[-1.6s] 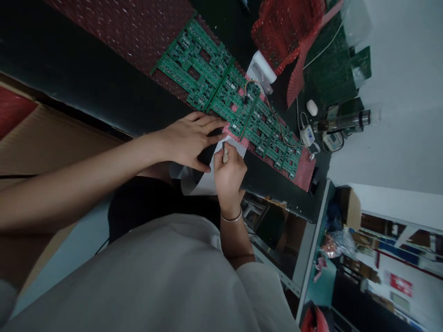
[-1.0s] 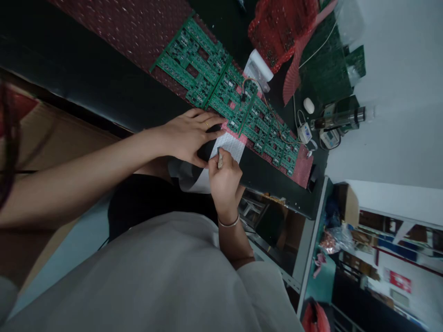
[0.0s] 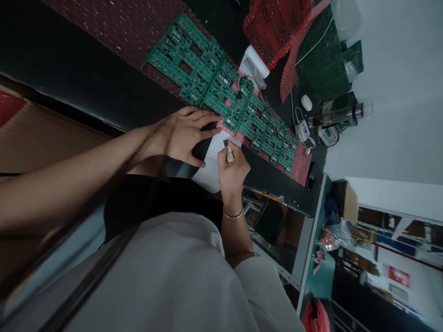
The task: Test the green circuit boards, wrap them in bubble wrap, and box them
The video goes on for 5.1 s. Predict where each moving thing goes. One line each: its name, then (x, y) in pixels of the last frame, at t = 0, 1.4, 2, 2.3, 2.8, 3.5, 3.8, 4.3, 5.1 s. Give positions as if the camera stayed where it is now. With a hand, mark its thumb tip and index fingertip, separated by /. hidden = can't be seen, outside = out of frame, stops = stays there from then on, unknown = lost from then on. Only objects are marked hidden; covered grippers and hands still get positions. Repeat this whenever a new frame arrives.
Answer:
small craft knife with cream handle: (229, 152) (221, 156) (217, 168) (220, 172) (233, 150) (230, 151) (228, 155) (225, 166) (235, 152)
white label strip with rolled end: (213, 158) (213, 153) (220, 151) (220, 151) (217, 154) (216, 155) (216, 154) (220, 153) (220, 155)
left hand: (207, 163)/(222, 131) (205, 163)/(221, 133) (211, 165)/(223, 131) (207, 164)/(221, 131) (214, 166)/(227, 132) (217, 168)/(226, 136) (215, 168)/(224, 137) (221, 168)/(228, 137) (224, 168)/(228, 136)
right hand: (227, 149)/(225, 142) (219, 153)/(217, 147) (216, 164)/(215, 158) (220, 166)/(217, 160) (231, 147)/(229, 141) (228, 148)/(226, 143) (226, 152)/(225, 147) (223, 163)/(222, 157) (233, 148)/(232, 142)

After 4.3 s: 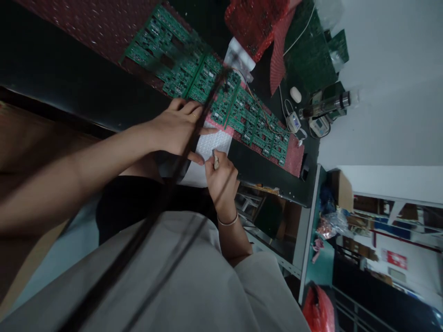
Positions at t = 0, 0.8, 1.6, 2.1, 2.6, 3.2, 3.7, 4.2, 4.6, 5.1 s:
small craft knife with cream handle: (216, 160) (226, 146) (222, 150) (220, 159) (217, 167) (234, 153) (229, 149) (227, 153) (225, 160) (222, 169)
left hand: (211, 162)/(217, 131) (214, 162)/(217, 130) (207, 164)/(217, 132) (208, 163)/(217, 133) (209, 162)/(217, 132) (212, 165)/(224, 138) stops
right hand: (213, 158)/(212, 152) (223, 142)/(221, 137) (219, 148)/(218, 142) (217, 157)/(215, 152) (215, 165)/(213, 160) (232, 149)/(229, 143) (226, 145)/(225, 141) (225, 150)/(223, 145) (222, 158)/(221, 153) (220, 167)/(218, 161)

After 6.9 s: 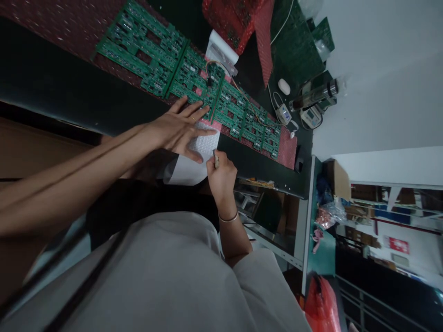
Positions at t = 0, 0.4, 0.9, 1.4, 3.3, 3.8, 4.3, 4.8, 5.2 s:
small craft knife with cream handle: (216, 160) (216, 166) (237, 154) hidden (254, 98) stops
white label strip with rolled end: (204, 145) (205, 145) (202, 143) (190, 135) (192, 147) (192, 147) (189, 160) (206, 161) (211, 164)
thin multicolored test cable with probe: (237, 86) (237, 86) (237, 86) (237, 86) (295, 135) (296, 159) (245, 103) (251, 109) (252, 111)
left hand: (201, 160)/(213, 133) (202, 160)/(213, 132) (201, 172)/(208, 147) (183, 167)/(198, 148) (68, 40)/outside (125, 98)/(101, 68) (184, 177)/(198, 160) (205, 179)/(213, 161) (210, 187)/(219, 170)
right hand: (214, 158)/(212, 154) (213, 164)/(211, 160) (242, 153)/(238, 148) (256, 93)/(252, 91) (289, 161)/(293, 157) (292, 166)/(291, 164) (216, 80)/(213, 81) (235, 93)/(234, 92) (234, 93)/(231, 93)

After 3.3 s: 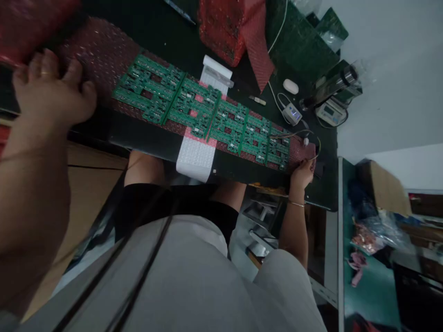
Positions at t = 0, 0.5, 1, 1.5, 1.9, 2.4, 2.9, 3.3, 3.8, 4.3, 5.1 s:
white label strip with rolled end: (197, 154) (197, 154) (194, 166) (211, 167) (217, 169) (214, 172) stops
thin multicolored test cable with probe: (309, 133) (311, 160) (246, 106) (253, 111) (254, 113) (251, 102) (248, 113) (250, 115) (250, 113) (235, 106) (216, 98)
left hand: (92, 79)/(73, 56) (119, 113)/(111, 94) (182, 181)/(193, 164) (203, 183)/(210, 165) (208, 191)/(216, 174) (197, 168)/(200, 166) (195, 174)/(206, 169) (195, 172)/(202, 168) (197, 168)/(199, 171) (134, 105)/(140, 108) (128, 96)/(138, 101)
right hand: (304, 163)/(309, 159) (307, 168)/(306, 166) (212, 90)/(211, 92) (233, 98)/(234, 98) (232, 98)/(231, 100) (234, 96)/(225, 97) (230, 102)/(220, 106) (228, 103)/(219, 105) (228, 104)/(219, 108) (195, 79)/(201, 84) (161, 71)/(167, 78)

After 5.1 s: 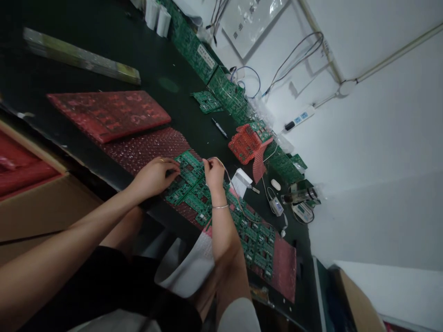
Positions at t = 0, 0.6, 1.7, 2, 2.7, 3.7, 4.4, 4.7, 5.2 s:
thin multicolored test cable with probe: (231, 184) (231, 184) (229, 187) (236, 192) (223, 202) (225, 198) (222, 203) stops
left hand: (178, 172)/(179, 174) (180, 168)/(181, 172) (192, 172)/(197, 174) (188, 171)/(200, 166) (170, 187)/(172, 175) (202, 247)/(205, 248) (171, 192)/(170, 194) (174, 191)/(172, 194) (176, 196)/(179, 194)
right hand: (203, 159)/(204, 164) (202, 159)/(204, 163) (204, 158)/(204, 162) (207, 158)/(207, 165) (181, 179)/(184, 185) (184, 179)/(188, 181) (190, 178)/(190, 180) stops

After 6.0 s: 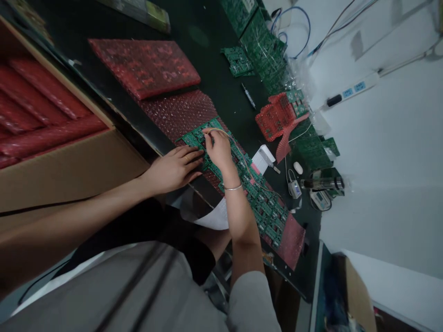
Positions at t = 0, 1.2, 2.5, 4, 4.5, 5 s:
thin multicolored test cable with probe: (240, 155) (243, 154) (254, 164) (289, 168) (268, 187) (280, 167)
left hand: (201, 172)/(206, 165) (224, 215)/(224, 213) (209, 128)/(206, 128) (225, 145)/(215, 134) (281, 178)/(265, 169) (279, 224)/(281, 207)
right hand: (203, 133)/(200, 134) (203, 129)/(206, 137) (232, 144)/(231, 144) (280, 182)/(276, 182) (272, 228)/(272, 221) (293, 248)/(297, 254)

